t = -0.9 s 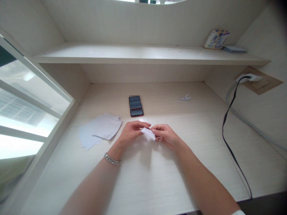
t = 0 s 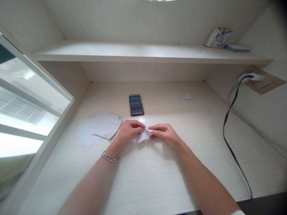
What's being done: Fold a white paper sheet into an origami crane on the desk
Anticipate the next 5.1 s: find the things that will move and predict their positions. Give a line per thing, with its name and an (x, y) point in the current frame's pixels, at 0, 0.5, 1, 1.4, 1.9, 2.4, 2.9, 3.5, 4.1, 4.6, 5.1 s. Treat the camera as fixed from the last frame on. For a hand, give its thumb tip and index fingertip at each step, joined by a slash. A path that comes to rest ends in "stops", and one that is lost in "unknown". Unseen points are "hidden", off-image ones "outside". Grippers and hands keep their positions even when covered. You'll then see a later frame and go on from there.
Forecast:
folded white paper sheet: (145, 135) (147, 136) (147, 136) (146, 136) (147, 135) (147, 130) (146, 128) (146, 129) (147, 129) (147, 130) (146, 132)
left hand: (143, 129)/(146, 128) (145, 130)/(147, 127) (147, 130)/(147, 126) (146, 129)/(147, 125) (148, 129)/(147, 125) (150, 130)/(148, 127) (149, 128)/(148, 127) (148, 128)/(147, 126) (148, 128)/(146, 127) (148, 128)/(147, 127) (149, 130)/(149, 130)
right hand: (153, 131)/(149, 129) (150, 132)/(148, 130) (149, 132)/(148, 131) (150, 132)/(148, 130) (150, 131)/(149, 130) (151, 130)/(151, 128) (152, 129)/(151, 127) (154, 125)/(151, 125) (154, 125)/(151, 125) (152, 129)/(150, 127) (150, 130)/(148, 131)

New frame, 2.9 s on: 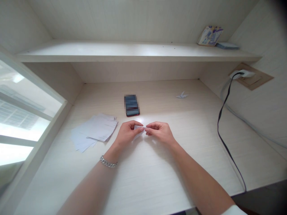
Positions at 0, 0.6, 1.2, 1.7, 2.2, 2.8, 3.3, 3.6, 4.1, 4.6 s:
folded white paper sheet: (141, 128) (141, 129) (142, 130) (142, 130) (141, 133) (140, 133) (141, 133) (141, 135) (144, 135) (144, 135)
right hand: (147, 129)/(147, 128) (149, 125)/(146, 125) (149, 125)/(146, 126) (147, 129)/(146, 127) (145, 131)/(144, 131) (145, 130)/(144, 131) (146, 130)/(144, 132) stops

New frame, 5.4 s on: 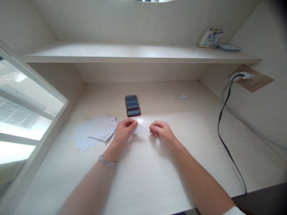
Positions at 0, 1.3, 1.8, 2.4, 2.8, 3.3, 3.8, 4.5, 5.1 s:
folded white paper sheet: (141, 129) (144, 133) (145, 139) (148, 137) (147, 136) (146, 126) (143, 127) (147, 127) (140, 123)
left hand: (138, 123)/(137, 125) (143, 127)/(143, 129) (143, 133)/(146, 135) (143, 132)/(146, 131) (145, 131)/(146, 129) (145, 129)/(144, 126) (146, 130)/(144, 129) (145, 129)/(143, 124) (139, 124)/(136, 119)
right hand: (151, 128)/(151, 130) (149, 128)/(149, 129) (148, 131)/(148, 132) (151, 129)/(151, 130) (150, 127)/(149, 126) (149, 127)/(147, 129) (148, 130)/(146, 130) (148, 129)/(148, 131) (145, 125)/(143, 125)

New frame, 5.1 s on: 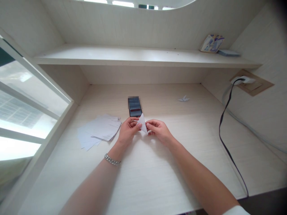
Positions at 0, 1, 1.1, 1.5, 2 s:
folded white paper sheet: (143, 124) (142, 123) (142, 123) (141, 121) (139, 118)

